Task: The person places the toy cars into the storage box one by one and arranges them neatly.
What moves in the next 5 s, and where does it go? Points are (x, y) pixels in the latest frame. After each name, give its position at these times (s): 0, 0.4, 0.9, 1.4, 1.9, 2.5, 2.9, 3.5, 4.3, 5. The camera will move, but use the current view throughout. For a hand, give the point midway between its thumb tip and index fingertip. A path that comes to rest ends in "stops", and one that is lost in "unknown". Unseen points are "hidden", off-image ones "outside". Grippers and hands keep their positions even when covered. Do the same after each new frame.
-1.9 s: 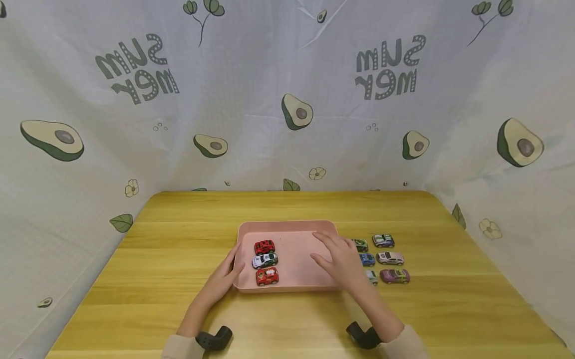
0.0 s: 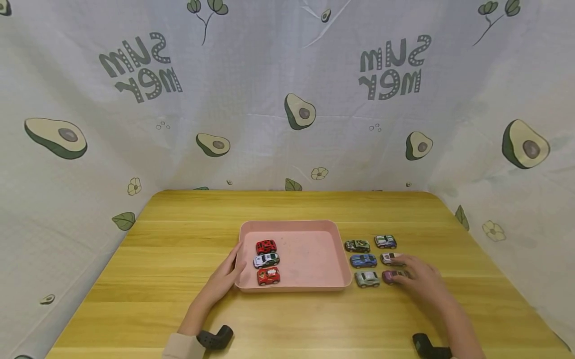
purple toy car: (395, 276) (397, 276) (397, 270) (389, 257) (359, 249) (328, 258) (313, 265) (298, 273) (296, 277) (296, 278)
right hand: (403, 269) (404, 278) (404, 272) (397, 259) (368, 251) (337, 258) (322, 268) (306, 276) (304, 276) (318, 262)

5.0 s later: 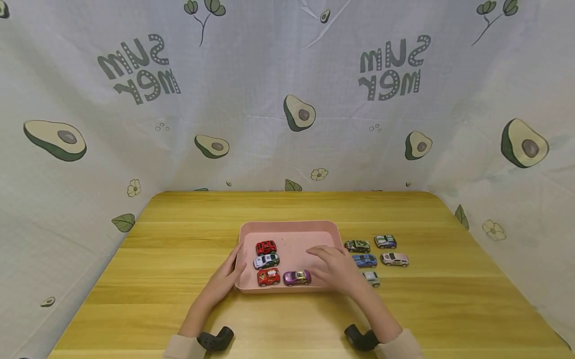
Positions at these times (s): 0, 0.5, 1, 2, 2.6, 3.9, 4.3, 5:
pale pink and white toy car: (394, 259) (394, 259) (394, 259) (394, 259) (394, 264) (378, 265) (357, 263) (307, 258)
right hand: (319, 263) (340, 257) (363, 258) (405, 263) (408, 263) (391, 267) (369, 266) (318, 260)

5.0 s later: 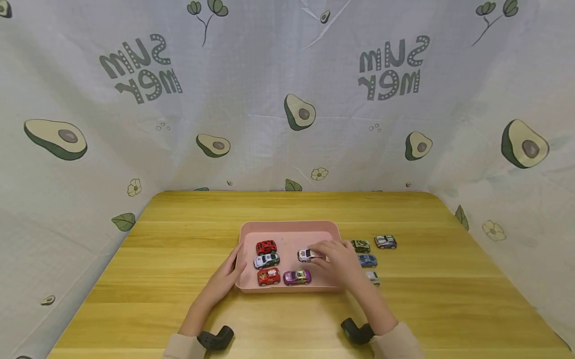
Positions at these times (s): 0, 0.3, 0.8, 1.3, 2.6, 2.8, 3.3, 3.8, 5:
pale pink and white toy car: (310, 255) (297, 255) stops
white, green and blue toy car: (385, 241) (385, 241) (385, 241) (385, 241) (385, 241) (385, 241) (385, 241) (386, 241) (355, 235)
right hand: (320, 257) (306, 256) (303, 258) (310, 255) (389, 244) (395, 242) (395, 241) (398, 242) (363, 238)

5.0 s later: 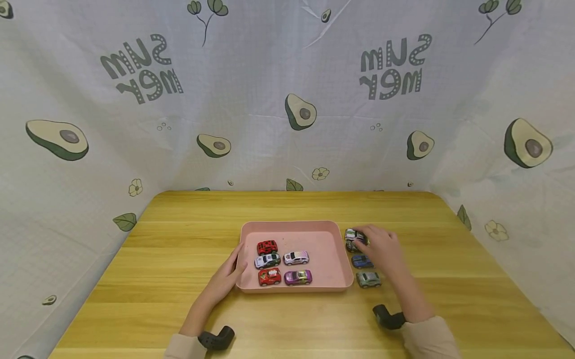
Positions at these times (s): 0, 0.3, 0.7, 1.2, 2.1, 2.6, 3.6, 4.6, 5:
white, green and blue toy car: (356, 235) (330, 235) (303, 239) (292, 243) stops
right hand: (365, 238) (339, 236) (310, 241) (300, 242) (301, 239) (314, 240) (370, 265) (381, 279) (383, 279)

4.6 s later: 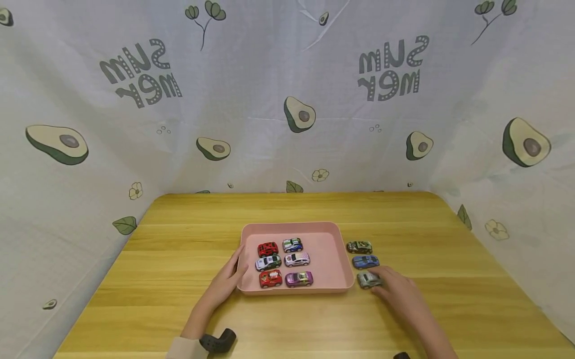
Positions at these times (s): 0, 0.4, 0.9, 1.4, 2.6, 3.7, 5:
silver-gray toy car: (369, 279) (370, 279) (370, 269) (341, 265) (329, 276) stops
blue toy car: (366, 261) (366, 261) (366, 261) (366, 261) (366, 261) (366, 261) (359, 249)
right hand: (382, 280) (384, 280) (383, 272) (354, 269) (340, 278) (373, 255) (371, 252)

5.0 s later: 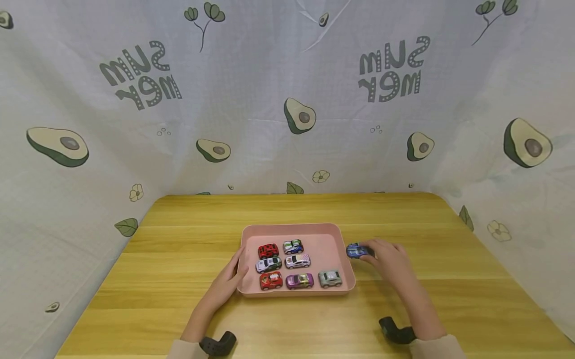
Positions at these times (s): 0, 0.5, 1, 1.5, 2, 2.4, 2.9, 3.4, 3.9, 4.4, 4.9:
blue toy car: (359, 251) (331, 257) (326, 256) stops
green camouflage toy car: (362, 249) (362, 249) (362, 249) (362, 249) (362, 249) (362, 249) (360, 248) (361, 248) (357, 240) (332, 236) (320, 241)
right hand: (371, 254) (343, 258) (335, 257) (337, 259) (344, 247) (368, 244) (374, 249) (375, 249) (372, 242) (346, 238) (332, 242)

